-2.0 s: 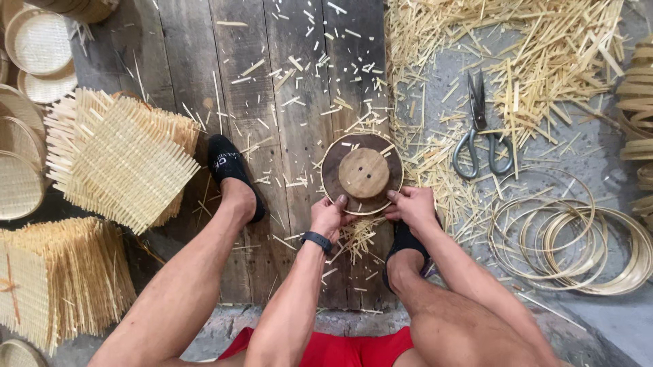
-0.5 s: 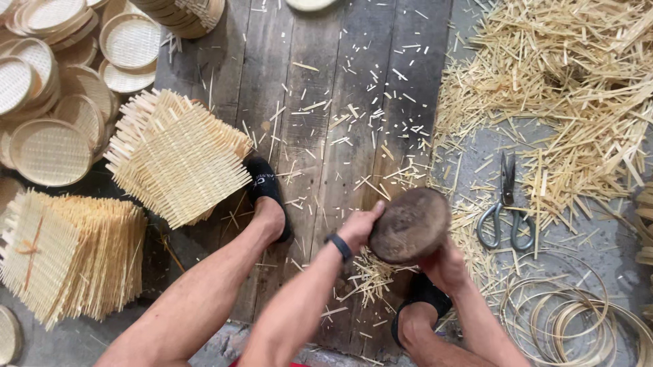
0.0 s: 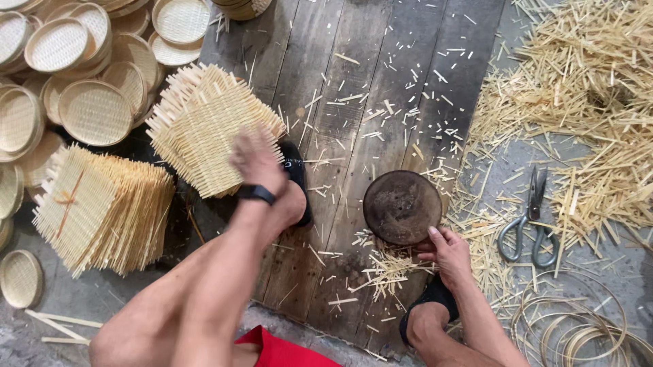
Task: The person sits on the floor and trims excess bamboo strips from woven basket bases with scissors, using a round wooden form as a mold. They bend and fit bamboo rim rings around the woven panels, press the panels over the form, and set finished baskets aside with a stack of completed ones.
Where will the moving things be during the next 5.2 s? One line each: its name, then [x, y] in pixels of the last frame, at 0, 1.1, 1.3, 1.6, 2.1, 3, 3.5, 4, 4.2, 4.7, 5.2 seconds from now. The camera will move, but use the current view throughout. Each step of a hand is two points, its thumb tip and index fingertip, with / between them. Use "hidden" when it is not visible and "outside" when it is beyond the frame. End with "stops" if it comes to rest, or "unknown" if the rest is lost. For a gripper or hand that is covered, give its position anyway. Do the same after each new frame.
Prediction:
woven bamboo basket panel: [219, 138] [401, 216] [400, 215] [389, 218] [410, 218] stops
thin bamboo rim ring: hidden hidden hidden hidden [591, 321] [435, 256] [430, 258] [425, 225] [409, 210] [401, 212] [403, 213]
left hand: [271, 159]/[256, 123] [368, 204]/[363, 196] [364, 207]/[357, 196] [354, 211]/[340, 194] [371, 203]/[362, 189] [399, 191]/[395, 205] [409, 183]/[402, 200] [382, 186]/[381, 177] [369, 191]/[369, 183] [366, 195]/[362, 186] [370, 199]/[365, 189]
right hand: [432, 229]/[425, 229] [431, 222]/[439, 218] [429, 224]/[441, 217] [475, 249]/[491, 246] [553, 339]/[556, 339] [507, 234]/[485, 247] [509, 242]/[487, 251] [484, 217]/[487, 213] [453, 212]/[456, 210] [442, 216]/[449, 212] [443, 217]/[449, 212]

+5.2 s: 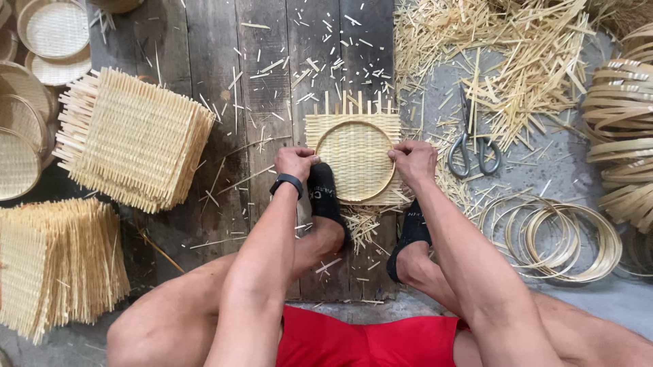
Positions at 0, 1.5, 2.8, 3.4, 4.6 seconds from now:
large metal scissors: [470, 136] [470, 136] [457, 149] [433, 187] [406, 162]
woven bamboo basket panel: [354, 158] [358, 166] [363, 165] [365, 164] [369, 170]
thin bamboo rim ring: [354, 160] [359, 174] hidden hidden hidden
left hand: [319, 157]/[311, 150] [354, 131]/[354, 132] [384, 180]/[341, 143] [380, 194]/[356, 141] [373, 201]/[377, 155]
right hand: [390, 151]/[394, 146] [360, 131]/[360, 130] [446, 175]/[463, 164] [414, 198]/[416, 200] [425, 170]/[441, 163]

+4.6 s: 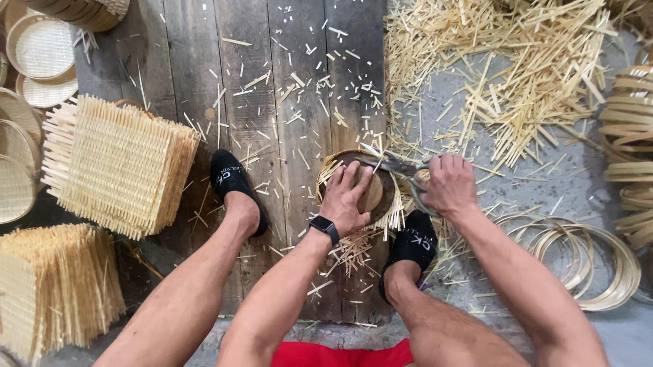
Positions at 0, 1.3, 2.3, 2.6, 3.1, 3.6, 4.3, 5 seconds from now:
left hand: [368, 215]/[370, 168] [373, 220]/[360, 169] [360, 224]/[372, 178] [353, 226]/[374, 184] [368, 210]/[348, 163] [356, 223]/[367, 172] [367, 216]/[359, 168] [362, 233]/[378, 184]
right hand: [424, 180]/[442, 172] [427, 175]/[438, 177] [426, 176]/[440, 171] [429, 168]/[435, 169] [424, 175]/[435, 170] [420, 181]/[442, 175] [422, 177]/[434, 175] [413, 186]/[433, 172]

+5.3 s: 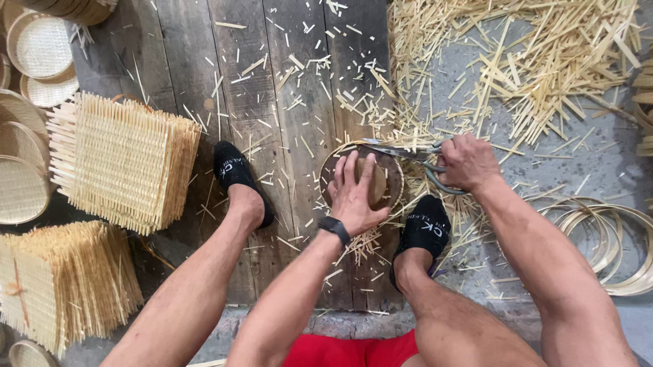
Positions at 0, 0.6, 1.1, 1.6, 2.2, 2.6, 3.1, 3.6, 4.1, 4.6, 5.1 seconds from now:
round wooden form: [362, 180] [359, 184] [358, 188] [356, 186] [359, 183] [368, 189] [371, 191] [367, 189] [365, 176] [376, 177] [437, 168]
large metal scissors: [418, 154] [415, 153] [413, 155] [412, 152] [470, 127] [478, 126] stops
woven bamboo basket panel: [362, 180] [359, 184] [358, 188] [356, 186] [359, 183] [368, 189] [371, 191] [367, 189] [365, 176] [364, 168] [328, 177]
left hand: [384, 210]/[371, 153] [368, 215]/[384, 172] [355, 219]/[387, 184] [380, 210]/[375, 165] [382, 195]/[366, 159] [366, 148]/[359, 143] [365, 145]/[357, 143] [335, 187]/[330, 183] [350, 202]/[351, 197] [345, 181]/[352, 169] [283, 156]/[299, 165]
right hand: [440, 161]/[452, 153] [429, 166]/[447, 151] [427, 165]/[446, 154] [424, 164]/[442, 151] [467, 150]/[495, 144] [402, 179]/[408, 175] [402, 181]/[406, 181] [403, 186]/[404, 186] [395, 190]/[393, 193] [366, 199]/[391, 157] [480, 178]/[447, 161]

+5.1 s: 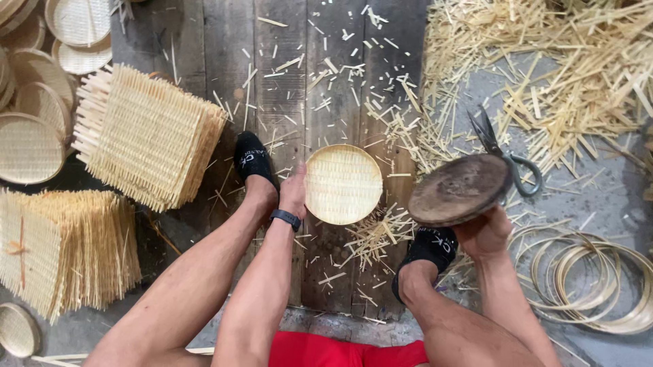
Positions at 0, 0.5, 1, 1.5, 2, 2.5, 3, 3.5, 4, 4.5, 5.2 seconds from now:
round wooden form: [460, 190] [456, 194] [377, 175] [364, 175] [365, 178] hidden hidden hidden hidden hidden hidden
woven bamboo basket panel: [343, 185] [294, 24] outside stops
woven bamboo basket panel: [145, 136] [145, 136] [145, 136] [136, 122] [292, 113] [365, 175] [371, 172] [383, 170] [366, 181] [369, 191] [371, 188]
woven bamboo basket panel: hidden hidden hidden hidden hidden hidden hidden [174, 101] [174, 135] stops
left hand: [302, 158]/[315, 169] [309, 108]/[315, 115] [352, 157]/[351, 151] [194, 145]/[166, 128] [308, 176]/[316, 171] [323, 168]/[319, 169] [312, 171]/[317, 163] [164, 161]/[163, 162] [334, 178]/[328, 174] [318, 190]/[310, 183] [284, 173]/[263, 159]
right hand: [495, 205]/[464, 185] [482, 211]/[463, 191] [411, 178]/[403, 184] [403, 183]/[395, 192] [433, 174]/[418, 177] [409, 184]/[413, 182] [427, 177]/[428, 174] [435, 176]/[438, 173] [410, 183]/[414, 182] [432, 202]/[437, 195] [531, 242]/[535, 245]

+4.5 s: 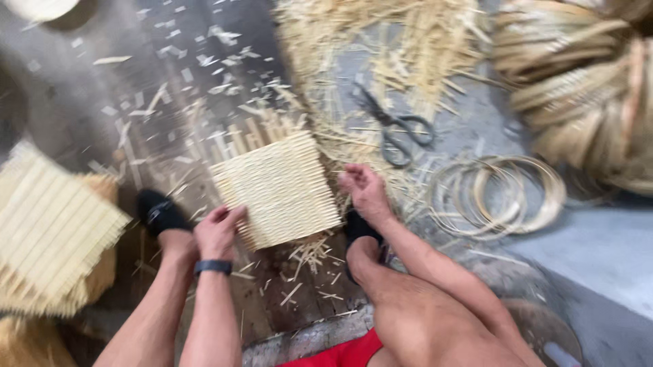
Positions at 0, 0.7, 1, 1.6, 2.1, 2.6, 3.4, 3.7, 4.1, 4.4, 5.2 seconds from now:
thin bamboo rim ring: hidden [475, 155] [471, 131] [359, 273] [305, 234] [294, 199] [256, 169] [268, 178] [271, 165] [281, 177] [286, 177]
left hand: [242, 208]/[233, 205] [199, 206]/[172, 201] [205, 190]/[174, 181] [281, 169]/[297, 200] [223, 170]/[250, 188] [231, 156]/[228, 180] [181, 161]/[193, 180] [198, 164]/[209, 181] [210, 171]/[220, 168] [241, 185]/[232, 179] [248, 187]/[240, 184]
right hand: [344, 175]/[347, 167] [440, 174]/[445, 175] [455, 154]/[454, 151] [315, 208]/[298, 196] [277, 176]/[276, 165] [309, 139]/[323, 160] [318, 141]/[326, 176] [316, 141]/[333, 176] [319, 146]/[315, 145] [317, 156]/[317, 151] [319, 157]/[322, 150]

